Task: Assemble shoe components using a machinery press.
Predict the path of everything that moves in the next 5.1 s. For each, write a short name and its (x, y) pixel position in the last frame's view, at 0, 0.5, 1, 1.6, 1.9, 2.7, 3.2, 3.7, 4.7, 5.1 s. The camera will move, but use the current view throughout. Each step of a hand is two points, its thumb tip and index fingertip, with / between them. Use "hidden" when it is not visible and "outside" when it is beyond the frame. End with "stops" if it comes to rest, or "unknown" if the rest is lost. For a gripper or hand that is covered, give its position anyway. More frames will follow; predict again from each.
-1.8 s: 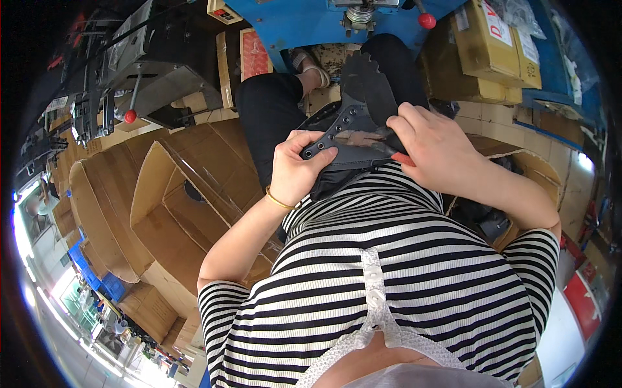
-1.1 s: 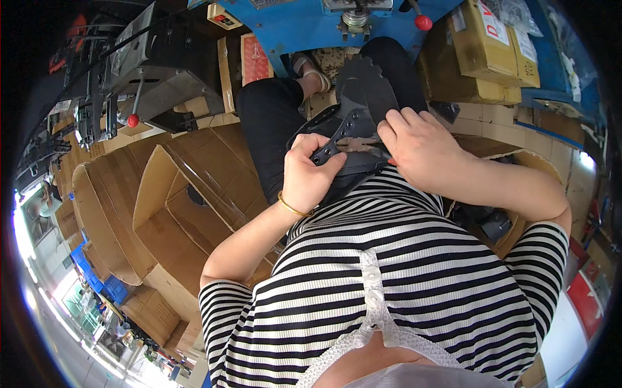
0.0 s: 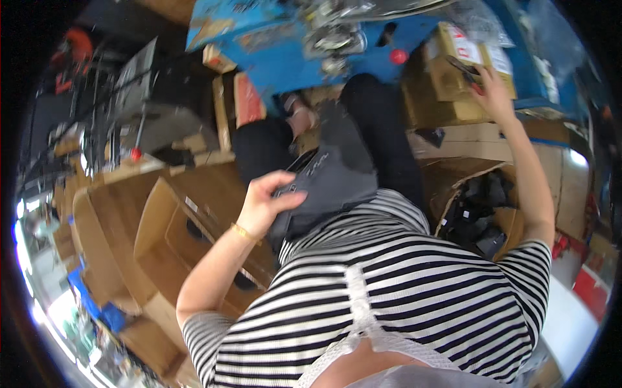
black leather boot upper: (332, 175) (349, 155) (361, 120) (333, 72) (329, 75) (313, 161) (337, 177) (331, 183) (345, 75) (345, 76)
red-handled pliers: (466, 74) (480, 62) stops
left hand: (303, 201)/(302, 187) (325, 189)/(320, 176) (329, 115)/(315, 106) (307, 34)/(306, 35) (308, 37)/(305, 38) (308, 96)/(305, 124) (317, 205)/(307, 195) (330, 198)/(321, 188) (272, 51)/(294, 27) (283, 41)/(295, 26)
right hand: (472, 85)/(474, 67) (433, 104)/(442, 92) (397, 120)/(386, 108) (378, 56)/(361, 58) (380, 58)/(364, 60) (322, 198)/(314, 176) (332, 157)/(324, 150) (374, 204)/(352, 181) (392, 50)/(378, 42) (390, 49)/(374, 44)

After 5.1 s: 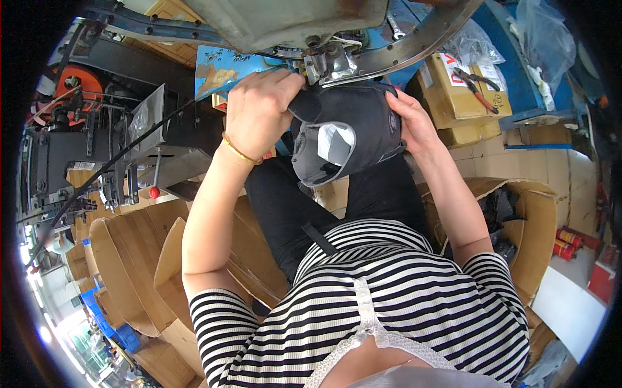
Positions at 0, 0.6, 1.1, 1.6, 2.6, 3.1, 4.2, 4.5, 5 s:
black leather boot upper: (345, 128) (338, 129) (340, 126) (338, 127) (340, 127) (340, 128) (329, 132) (327, 133) (323, 143)
left hand: (286, 99)/(294, 86) (285, 101)/(305, 78) (274, 106)/(288, 86) (270, 108)/(287, 86) (291, 127)/(310, 104) (299, 132)/(299, 110) (292, 136)/(291, 118) (290, 136)/(289, 118) (283, 144)/(278, 129)
right hand: (386, 93)/(371, 88) (381, 103)/(366, 96) (373, 97)/(360, 96) (371, 99)/(360, 97) (361, 96)/(354, 98) (348, 93)/(348, 96) (354, 110)/(350, 102) (352, 108)/(348, 99) (341, 106)/(341, 107)

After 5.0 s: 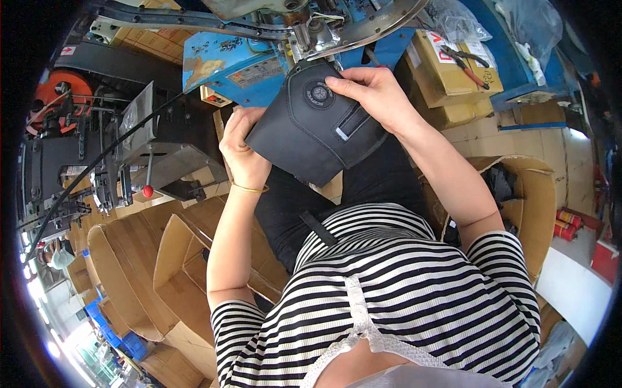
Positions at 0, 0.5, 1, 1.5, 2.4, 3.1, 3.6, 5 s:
black leather boot upper: (313, 124) (310, 123) (262, 174) (256, 188) (249, 184) (248, 192) (211, 277) (211, 277)
left hand: (271, 126)/(266, 111) (262, 132)/(249, 99) (196, 196)/(232, 165) (194, 211)/(220, 177) (184, 204)/(198, 192) (184, 212)/(196, 202) (180, 279)/(171, 283) (427, 206)/(431, 190)
right hand: (328, 83)/(329, 85) (328, 88)/(327, 87) (286, 253)/(270, 240) (279, 264)/(266, 251) (286, 172)/(284, 166) (296, 164)/(287, 173) (323, 172)/(317, 174) (429, 255)/(430, 252)

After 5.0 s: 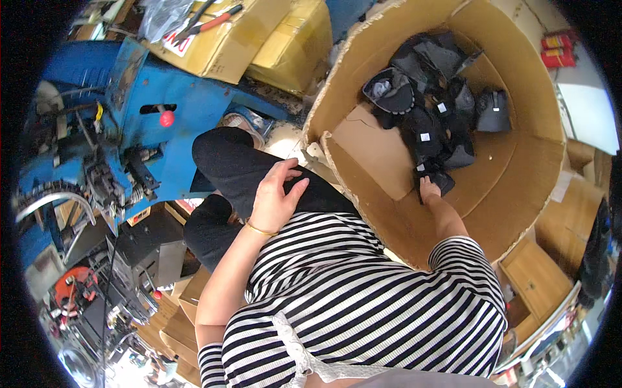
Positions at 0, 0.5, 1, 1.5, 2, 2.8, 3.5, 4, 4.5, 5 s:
black leather boot upper: (432, 180) (405, 105) (200, 252) (211, 265) (220, 254) (150, 242) (141, 208) stops
left hand: (304, 181)/(296, 160) (254, 158)/(243, 139) (184, 258)/(180, 256) (220, 257)/(209, 254) (225, 252)/(215, 245) (134, 261)/(122, 253) (113, 225)/(104, 217) (116, 226)/(106, 216) (116, 223)/(107, 217) (121, 226)/(112, 220)
right hand: (424, 186)/(424, 181) (470, 112)/(475, 102) (213, 218)/(204, 209) (186, 247)/(187, 248) (216, 226)/(216, 231) (147, 195)/(146, 194) (141, 158)/(141, 160) (139, 159)/(139, 161) (141, 162)/(140, 162) (129, 171)/(133, 171)

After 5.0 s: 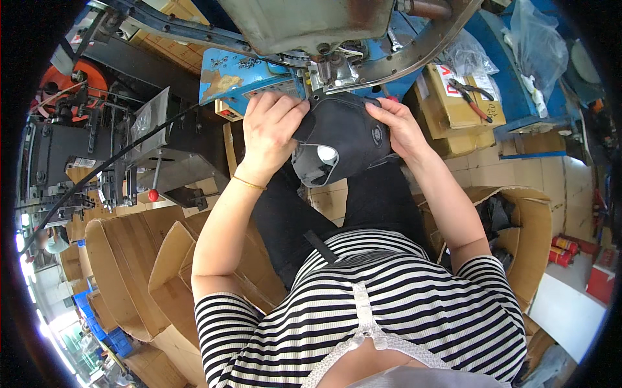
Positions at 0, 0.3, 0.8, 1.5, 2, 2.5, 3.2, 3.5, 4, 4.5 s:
black leather boot upper: (340, 136) (341, 137) (338, 134) (336, 134) (339, 135) (334, 134) (334, 135) (325, 135) (327, 140) (321, 143)
left hand: (293, 120)/(306, 105) (290, 119)/(305, 104) (286, 125)/(296, 107) (290, 128)/(294, 110) (291, 133)/(294, 116) (274, 104)/(280, 90) (324, 111)/(298, 100) (312, 100)/(296, 101) (312, 102)/(294, 108) (304, 100)/(296, 113)
right hand: (369, 105)/(361, 105) (369, 105)/(362, 106) (357, 100)/(356, 102) (353, 99)/(353, 102) (345, 96)/(346, 95) (345, 95)/(350, 102) (357, 120)/(361, 104) (346, 113)/(361, 94) (360, 126)/(362, 102) (354, 130)/(352, 105)

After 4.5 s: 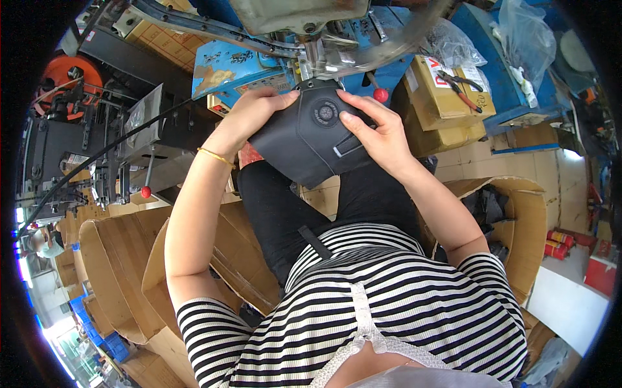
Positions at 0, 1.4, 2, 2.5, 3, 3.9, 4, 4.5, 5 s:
black leather boot upper: (311, 131) (296, 169) (311, 217) (326, 219) (321, 216) (278, 215) (289, 220) (309, 221) (320, 211)
red-handled pliers: (460, 87) (460, 87) (460, 87) (460, 87) (460, 87) (460, 87) (460, 87) (463, 92) (364, 218)
left hand: (294, 89)/(286, 104) (259, 206)/(264, 198) (240, 202)/(241, 184) (295, 239)/(305, 229) (285, 196)/(285, 184) (264, 210)/(256, 215) (279, 237)/(270, 234) (308, 234)/(301, 229) (323, 219)/(322, 213)
right hand: (344, 116)/(341, 92) (290, 235)/(276, 222) (326, 213)/(326, 210) (340, 213)/(338, 210) (334, 216)/(336, 209) (335, 219)/(329, 202) (424, 120)/(428, 99) (467, 105)/(471, 93) (383, 230)/(379, 206)

